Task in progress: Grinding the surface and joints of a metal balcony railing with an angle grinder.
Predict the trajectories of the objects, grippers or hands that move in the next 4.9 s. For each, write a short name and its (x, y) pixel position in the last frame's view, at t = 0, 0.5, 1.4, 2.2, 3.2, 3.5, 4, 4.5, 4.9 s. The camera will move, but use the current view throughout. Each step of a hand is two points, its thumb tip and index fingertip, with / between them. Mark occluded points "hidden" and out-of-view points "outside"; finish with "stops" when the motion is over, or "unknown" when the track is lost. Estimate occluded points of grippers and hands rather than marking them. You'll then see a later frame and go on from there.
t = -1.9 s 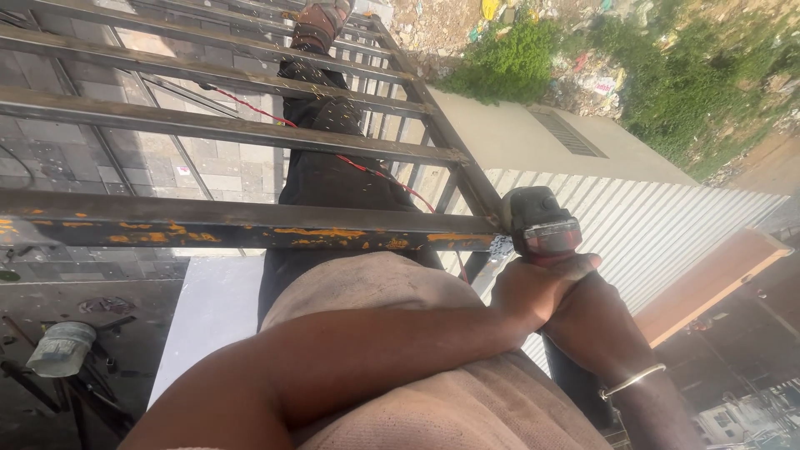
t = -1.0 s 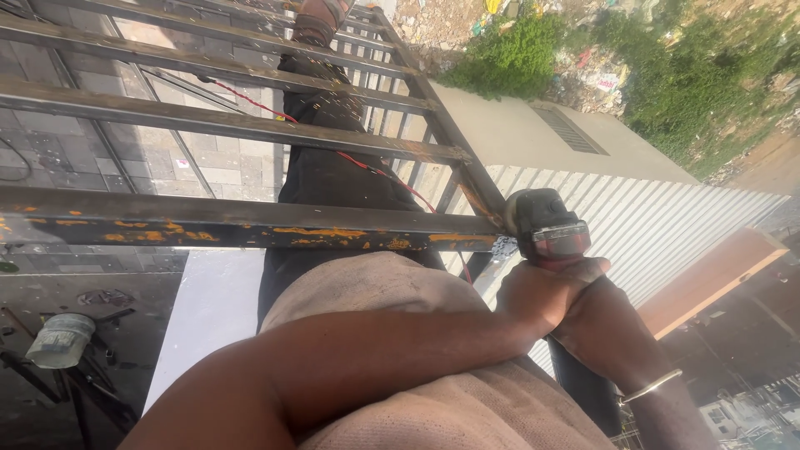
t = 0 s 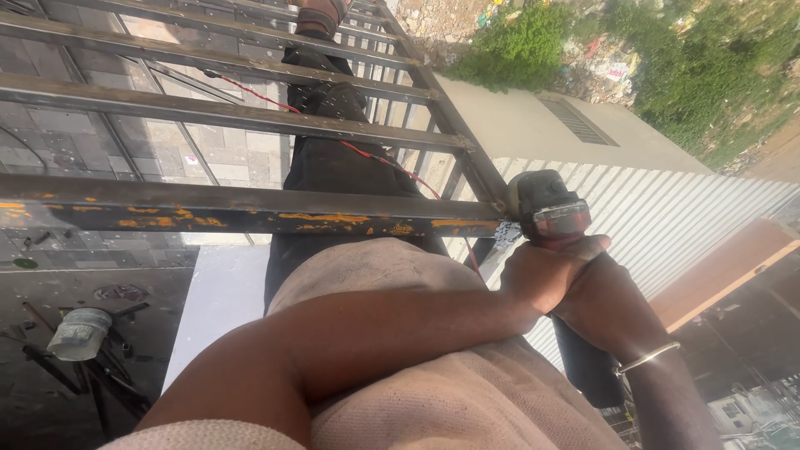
red and black angle grinder: (560, 231) (567, 248) (581, 272) (569, 261) (579, 251) (581, 260) (597, 249) (612, 248) (614, 243)
left hand: (602, 256)/(570, 273) (613, 268)/(579, 272) (612, 296)/(580, 272) (597, 275)/(570, 249) (613, 265)/(581, 241) (615, 275)/(590, 256) (627, 266)/(601, 250) (636, 252)/(615, 239) (642, 254)/(622, 241)
right hand: (528, 295)/(545, 282) (537, 307)/(546, 294) (556, 301)/(565, 277) (552, 294)/(553, 269) (564, 287)/(563, 252) (561, 291)/(560, 257) (582, 288)/(583, 251) (605, 286)/(606, 256) (602, 287)/(606, 265)

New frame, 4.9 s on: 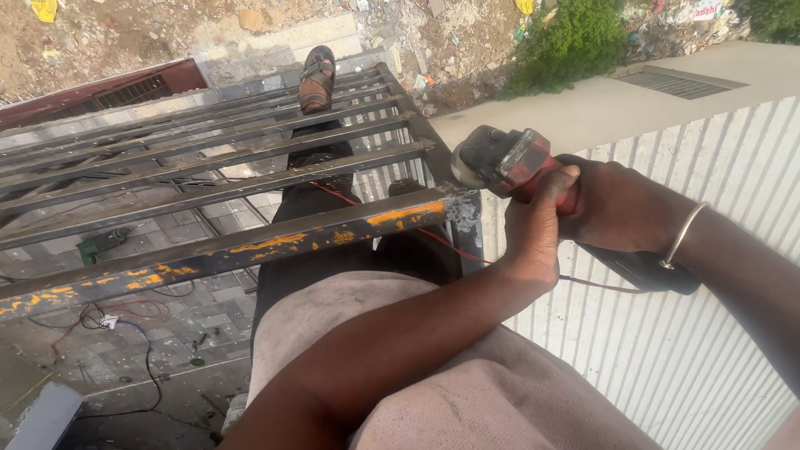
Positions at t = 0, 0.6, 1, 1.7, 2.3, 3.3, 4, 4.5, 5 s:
red and black angle grinder: (544, 179) (532, 177) (527, 176) (527, 182) (526, 193) (512, 193) (513, 197) (515, 195) (519, 188)
left hand: (571, 178)/(567, 174) (552, 165)/(556, 177) (541, 167)/(551, 177) (549, 180)/(559, 187) (542, 184)/(554, 192) (530, 185)/(543, 193) (532, 191)/(548, 201) (530, 190)/(541, 200) (544, 197)/(552, 210)
right hand: (539, 230)/(549, 205) (519, 226)/(515, 205) (516, 231)/(512, 205) (518, 241)/(519, 210) (510, 251)/(512, 223) (504, 246)/(513, 216) (512, 252)/(522, 222) (514, 247)/(522, 222) (523, 251)/(535, 241)

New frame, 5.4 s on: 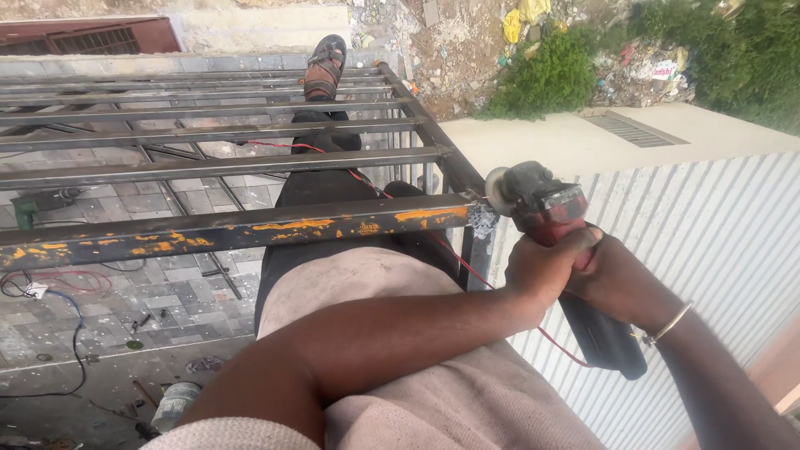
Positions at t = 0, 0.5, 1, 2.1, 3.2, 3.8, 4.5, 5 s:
red and black angle grinder: (562, 231) (550, 284) (542, 293) (529, 315) (563, 249) (567, 266) (578, 267) (592, 257)
left hand: (596, 230)/(584, 235) (581, 303)/(562, 298) (582, 306)/(559, 295) (567, 336)/(540, 315) (606, 257)/(581, 253) (593, 271)/(574, 266) (604, 271)/(584, 274) (613, 246)/(592, 251)
right hand: (550, 274)/(557, 257) (525, 320)/(536, 298) (513, 329)/(521, 305) (503, 367)/(516, 321) (561, 289)/(535, 255) (564, 306)/(543, 266) (590, 294)/(559, 293) (601, 286)/(567, 276)

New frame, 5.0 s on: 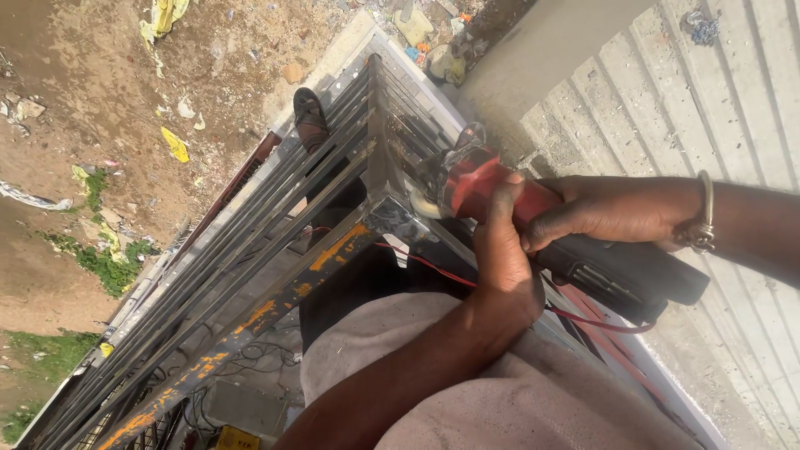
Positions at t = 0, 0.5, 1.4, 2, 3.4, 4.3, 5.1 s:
red and black angle grinder: (515, 201) (516, 202) (529, 204) (518, 218) (329, 211) (318, 206) (309, 214)
left hand: (513, 184)/(533, 183) (521, 185)/(534, 196) (527, 177)/(553, 192) (535, 203)/(543, 215) (288, 214)/(327, 198) (289, 198)/(327, 179) (268, 200)/(310, 176)
right hand: (525, 244)/(515, 233) (526, 245)/(514, 236) (544, 249)/(521, 232) (542, 263)/(515, 248) (343, 283)/(373, 229) (329, 271)/(341, 219) (319, 268)/(337, 213)

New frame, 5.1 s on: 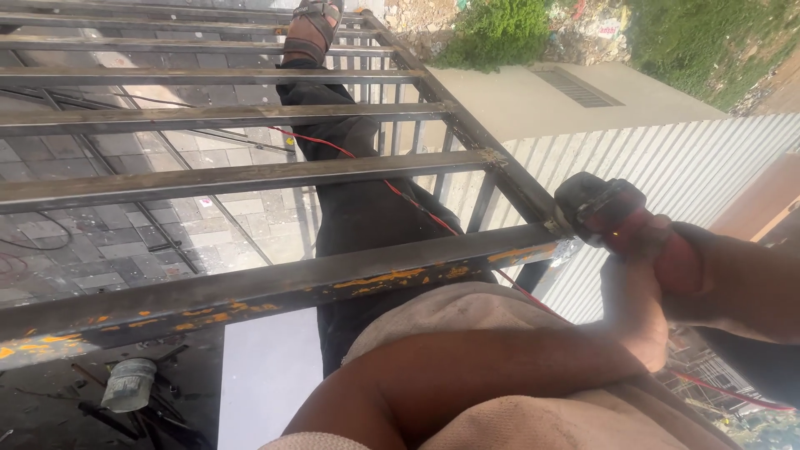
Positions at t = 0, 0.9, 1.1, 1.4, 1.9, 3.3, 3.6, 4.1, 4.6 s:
red and black angle grinder: (650, 243) (682, 268) (687, 276) (702, 289) (646, 343) (617, 344) (615, 331) (618, 333) (628, 338)
left hand: (667, 218)/(677, 216) (679, 240)/(688, 239) (692, 250)/(695, 242) (728, 279)/(714, 269) (681, 342)/(648, 322) (661, 365)/(613, 337) (660, 355)/(622, 343) (663, 369)/(631, 353) (671, 365)/(636, 352)
right hand: (634, 295)/(613, 240) (660, 334)/(640, 284) (660, 337)/(642, 286) (669, 352)/(651, 292) (633, 393)/(634, 340) (602, 388)/(603, 356) (591, 370)/(592, 344) (589, 378)/(587, 349) (604, 379)/(603, 343)

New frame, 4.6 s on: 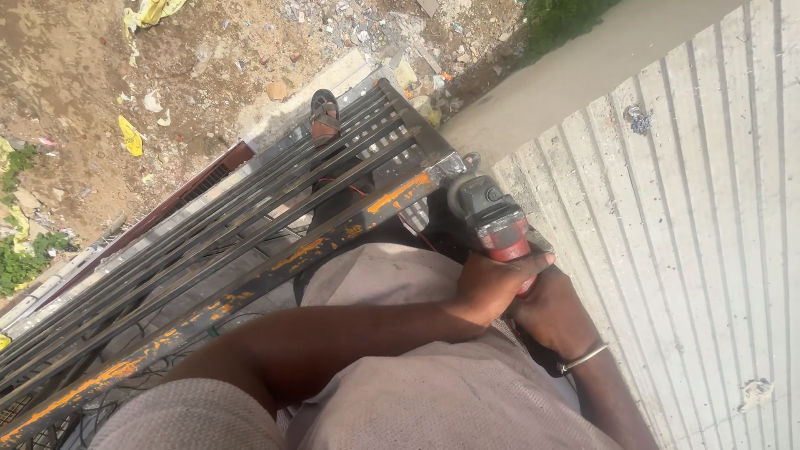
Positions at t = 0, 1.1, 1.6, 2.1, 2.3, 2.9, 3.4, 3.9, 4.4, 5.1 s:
red and black angle grinder: (510, 251) (535, 245) (683, 248) (688, 276) (647, 359) (534, 414) (498, 432) (502, 353) stops
left hand: (550, 260)/(536, 262) (575, 264)/(552, 259) (601, 303)/(558, 279) (512, 290)/(484, 230) (352, 271)/(329, 233) (309, 202)/(288, 192) (433, 357)/(433, 330) (501, 379)/(506, 352) (497, 370)/(509, 349) (501, 366)/(507, 346)
right hand: (493, 296)/(504, 265) (517, 293)/(524, 271) (642, 276)/(656, 232) (637, 298)/(656, 260) (610, 361)/(635, 334) unknown

